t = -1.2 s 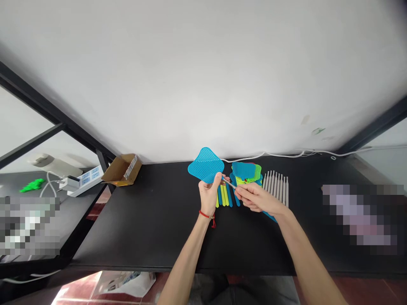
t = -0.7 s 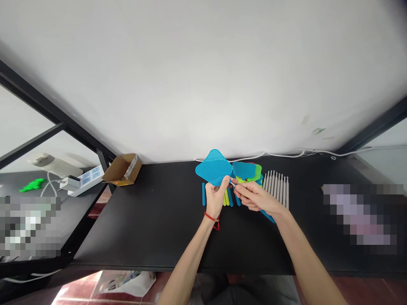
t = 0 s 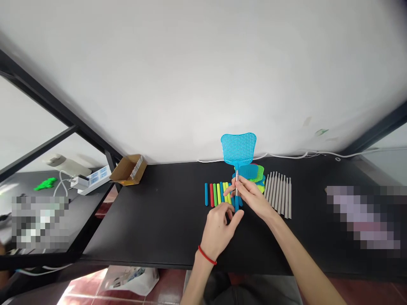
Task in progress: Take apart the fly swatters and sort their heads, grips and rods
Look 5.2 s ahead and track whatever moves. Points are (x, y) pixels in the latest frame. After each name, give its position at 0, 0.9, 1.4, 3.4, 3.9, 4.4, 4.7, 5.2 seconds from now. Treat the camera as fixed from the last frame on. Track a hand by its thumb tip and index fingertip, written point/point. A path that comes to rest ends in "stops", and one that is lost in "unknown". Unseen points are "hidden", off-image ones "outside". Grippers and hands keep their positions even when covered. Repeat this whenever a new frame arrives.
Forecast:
assembled blue fly swatter: (237, 176) (169, 199) (166, 201) stops
silver metal rod: (290, 198) (290, 198) (290, 198) (291, 203) (293, 178) (247, 181) (242, 186) (237, 185)
left hand: (238, 211)/(236, 218) (169, 222)/(161, 235) (165, 222)/(161, 227) (207, 183)/(199, 192) (207, 186)/(201, 194) (207, 188)/(201, 195) (206, 189)/(202, 195) (205, 181)/(205, 187)
right hand: (236, 181)/(232, 186) (246, 179)/(240, 185) (259, 174)/(262, 184) (290, 187)/(294, 189) (292, 158)/(293, 158) (242, 162)/(241, 171) (241, 165)/(240, 177) (243, 166)/(240, 176)

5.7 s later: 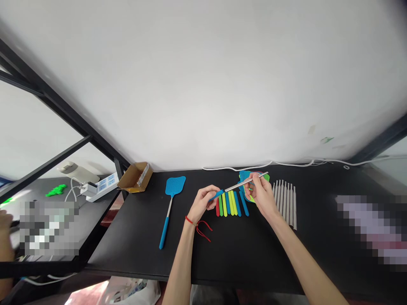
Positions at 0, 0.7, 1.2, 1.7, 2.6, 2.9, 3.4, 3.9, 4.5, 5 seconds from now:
silver metal rod: (245, 182) (243, 183) (238, 187) (239, 187) (267, 176) (263, 178) (261, 179) (258, 177) (242, 184) (231, 191)
blue swatter grip: (216, 196) (214, 197) (221, 199) (222, 200) (268, 201) (266, 202) (265, 202) (263, 202) (258, 207) (256, 211)
blue mesh swatter head: (250, 176) (250, 176) (250, 176) (250, 176) (250, 176) (250, 176) (249, 177) (225, 161) (201, 171) (203, 171)
left hand: (218, 191)/(221, 194) (222, 192)/(221, 198) (225, 191)/(223, 200) (225, 192)/(228, 199) (241, 191)/(242, 199) (252, 185)/(249, 193) (248, 184)/(248, 193) (222, 175)/(221, 179) (212, 178)/(209, 181) (213, 177)/(211, 179)
right hand: (253, 173)/(249, 180) (248, 177)/(243, 183) (236, 184)/(233, 191) (237, 185)/(233, 190) (266, 169)/(262, 179) (263, 170)/(259, 181) (259, 171)/(257, 182) (257, 173)/(255, 183) (242, 183)/(236, 191) (233, 191)/(230, 201)

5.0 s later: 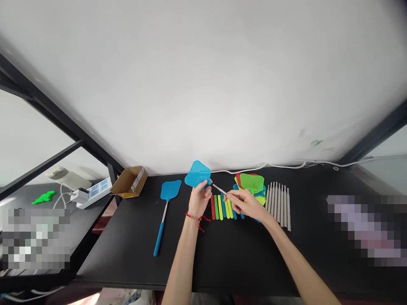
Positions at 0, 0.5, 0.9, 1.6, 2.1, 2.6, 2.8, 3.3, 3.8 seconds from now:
blue swatter grip: (251, 213) (251, 214) (251, 216) (250, 220) (250, 222) (248, 223) (248, 222) (245, 224) (245, 223)
left hand: (208, 181)/(207, 182) (210, 182)/(209, 184) (212, 182)/(215, 186) (214, 181)/(219, 186) (214, 182)/(218, 187) (213, 182)/(218, 184) (215, 183)/(218, 184) (215, 184)/(216, 186) (212, 183)/(212, 184)

